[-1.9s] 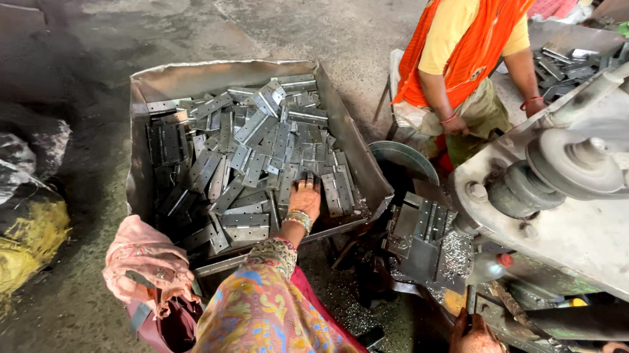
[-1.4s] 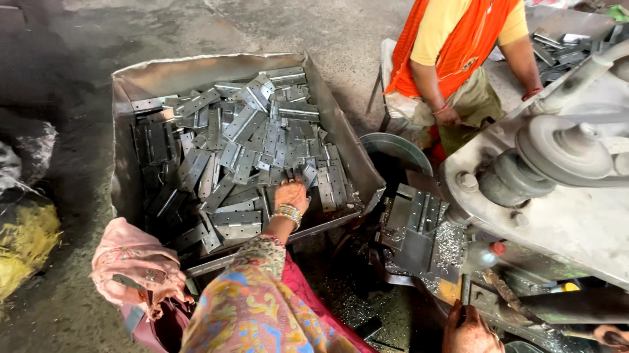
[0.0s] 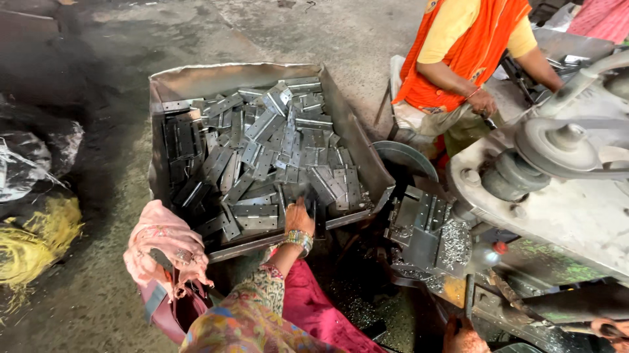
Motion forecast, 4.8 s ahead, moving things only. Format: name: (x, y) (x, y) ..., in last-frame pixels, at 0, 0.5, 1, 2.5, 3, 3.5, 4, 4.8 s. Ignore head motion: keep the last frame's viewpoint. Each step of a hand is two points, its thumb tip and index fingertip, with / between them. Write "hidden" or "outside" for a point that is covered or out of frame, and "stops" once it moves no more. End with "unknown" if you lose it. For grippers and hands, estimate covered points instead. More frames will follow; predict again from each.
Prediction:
steel hinge: (303, 199) (310, 209) (411, 240) (418, 240) stops
dark metal machine lever: (434, 306) (434, 292) stops
left hand: (304, 214)/(299, 197) (314, 233)/(317, 221) (402, 263)/(411, 252) (415, 266)/(412, 257) stops
right hand: (449, 314)/(458, 314) (451, 295)/(464, 300) (456, 294)/(464, 303) (450, 298)/(462, 309) (449, 300)/(463, 307) (449, 300)/(461, 306) (447, 300)/(460, 309) (445, 305)/(459, 308)

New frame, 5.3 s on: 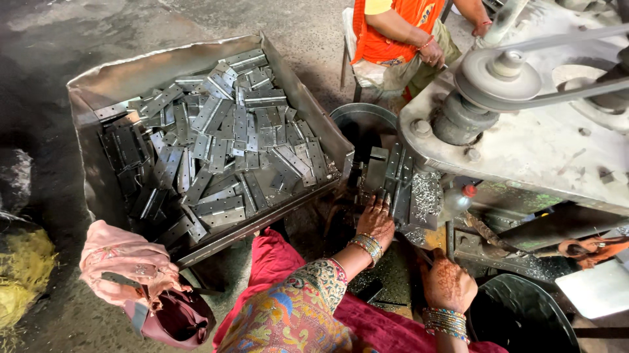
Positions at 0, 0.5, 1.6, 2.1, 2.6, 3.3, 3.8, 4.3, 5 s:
steel hinge: (390, 198) (390, 197) (388, 195) (385, 189) (385, 187) (390, 182) (390, 172) (385, 162) (394, 195)
dark metal machine lever: (413, 250) (411, 249) (410, 245) (408, 263) (403, 270) (404, 257) (402, 268) (398, 265) (414, 256)
left hand: (390, 222)/(388, 209) (389, 221)/(387, 208) (386, 214)/(385, 202) (387, 215)/(385, 200) (383, 213)/(383, 206) (387, 207)/(381, 202) (392, 194)/(388, 187) (389, 177)/(385, 172) (399, 220)/(401, 211)
right hand: (420, 261)/(435, 259) (419, 263)/(434, 257) (417, 264)/(431, 255) (409, 277)/(423, 279) (404, 282)/(415, 277) (407, 271)/(422, 275) (403, 276)/(415, 277) (400, 278)/(411, 283) (437, 244)/(446, 248)

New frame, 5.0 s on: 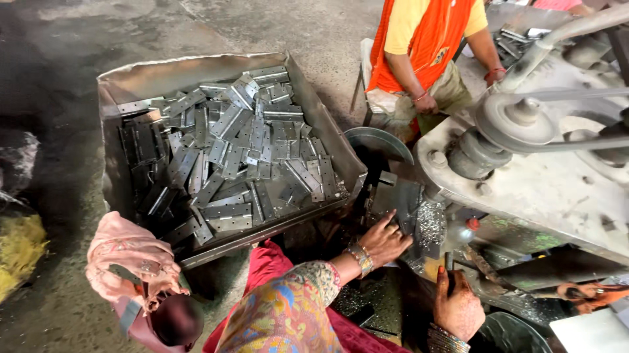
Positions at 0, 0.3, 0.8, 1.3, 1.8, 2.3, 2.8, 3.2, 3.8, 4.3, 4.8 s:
steel hinge: (404, 218) (408, 211) (400, 213) (398, 212) (400, 206) (400, 203) (400, 188) (402, 190) (410, 188) stops
steel hinge: (300, 176) (300, 176) (300, 176) (300, 176) (300, 176) (300, 176) (300, 176) (300, 176) (308, 175) (290, 178) (404, 223)
dark metal machine lever: (418, 279) (426, 283) (418, 270) (408, 271) (405, 280) (403, 285) (408, 281) (403, 293) (410, 271) (415, 268) (422, 265)
left hand: (405, 242)/(408, 234) (418, 236)/(413, 232) (393, 238)/(392, 227) (392, 232)/(389, 221) (395, 226)/(391, 217) (394, 228)/(389, 222) (394, 212)/(387, 209) (386, 213)/(387, 201) (313, 186)/(306, 179) (290, 181)/(290, 174) (401, 255)/(410, 238)
right hand: (442, 270)/(450, 276) (446, 270)/(453, 277) (436, 265)/(445, 275) (408, 284)/(425, 287) (407, 292)/(423, 301) (405, 299)/(420, 314) (406, 301)/(423, 312) (403, 313)/(415, 317) (428, 272)/(443, 284) (430, 270)/(445, 284) (424, 270)/(440, 279)

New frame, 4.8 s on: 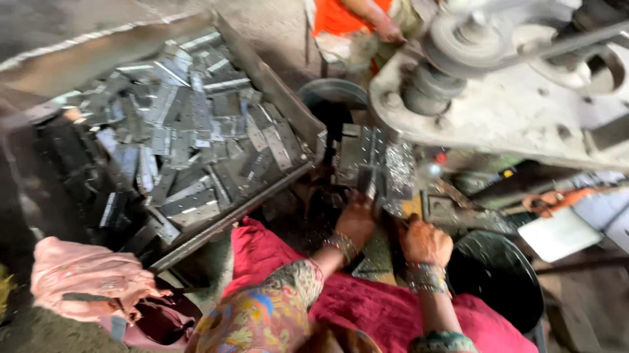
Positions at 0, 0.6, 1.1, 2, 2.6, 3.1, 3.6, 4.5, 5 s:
steel hinge: (370, 183) (365, 178) (364, 169) (371, 157) (364, 152) (365, 145) (361, 147) (362, 147) (365, 170)
dark metal machine lever: (395, 220) (385, 248) (388, 249) (387, 237) (384, 244) (387, 235) (384, 231) (385, 238) (387, 221)
left hand: (373, 214)/(380, 195) (358, 193)/(358, 183) (368, 189)/(362, 181) (373, 174)/(369, 162) (364, 179)/(361, 174) (367, 161)/(363, 152) (361, 163)/(359, 157) (361, 164)/(359, 158) (368, 189)/(376, 177)
right hand: (398, 224)/(414, 229) (382, 259)/(393, 266) (385, 254)/(402, 263) (390, 251)/(402, 259) (384, 259)/(398, 266) (385, 248)/(401, 252) (384, 249)/(400, 255) (385, 249)/(399, 254) (395, 221)/(405, 225)

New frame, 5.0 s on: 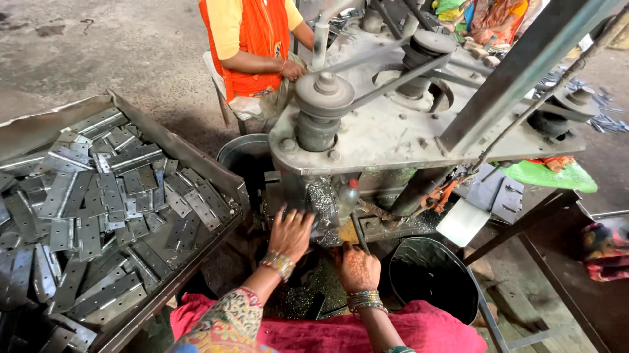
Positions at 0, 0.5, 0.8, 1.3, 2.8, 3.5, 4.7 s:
steel hinge: (298, 208) (302, 221) (299, 214) (298, 214) (294, 208) (292, 201) (287, 187)
dark metal machine lever: (329, 251) (329, 250) (332, 252) (342, 270) (330, 264) (333, 272) (330, 270)
left hand: (306, 224)/(312, 211) (299, 244)/(299, 240) (306, 226)/(302, 220) (305, 231)/(303, 221) (301, 226)/(299, 215) (300, 226)/(298, 221) (294, 200)/(291, 194)
right hand: (336, 249)/(346, 251) (335, 256)/(351, 253) (335, 258)/(350, 255) (345, 285)/(357, 285) (333, 273)/(350, 275) (332, 285)/(347, 288) (329, 277)/(346, 279)

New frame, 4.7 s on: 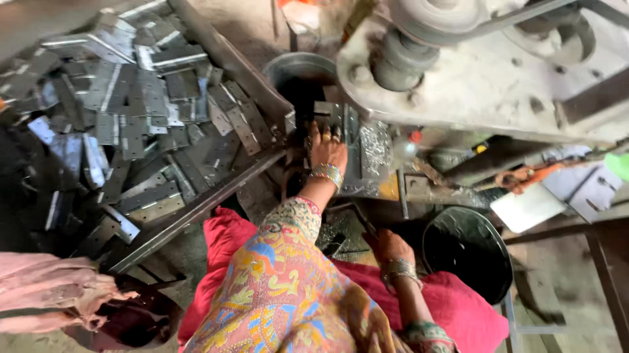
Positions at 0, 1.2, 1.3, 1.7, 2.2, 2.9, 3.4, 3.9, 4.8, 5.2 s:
steel hinge: (244, 130) (244, 130) (244, 130) (246, 131) (243, 126) (228, 154) (350, 167) (343, 154) (342, 144) (342, 135)
dark metal machine lever: (365, 222) (371, 216) (372, 209) (369, 211) (371, 210) (370, 208) (378, 201) (369, 223) (366, 213) (364, 211)
left hand: (341, 141)/(338, 135) (274, 166)/(261, 154) (259, 157)/(244, 145) (262, 151)/(242, 142) (264, 145)/(238, 132) (236, 161)/(231, 150) (360, 194)/(361, 175) (345, 175)/(345, 160) (346, 171)/(341, 160) (347, 164)/(342, 154)
right hand: (363, 228)/(379, 234) (382, 227)/(396, 223) (381, 212)/(398, 216) (380, 211)/(397, 216) (379, 211)/(395, 216) (379, 210)/(394, 214) (377, 204)/(392, 205) (373, 238)/(386, 238) (370, 227)/(388, 235) (367, 230)/(386, 237)

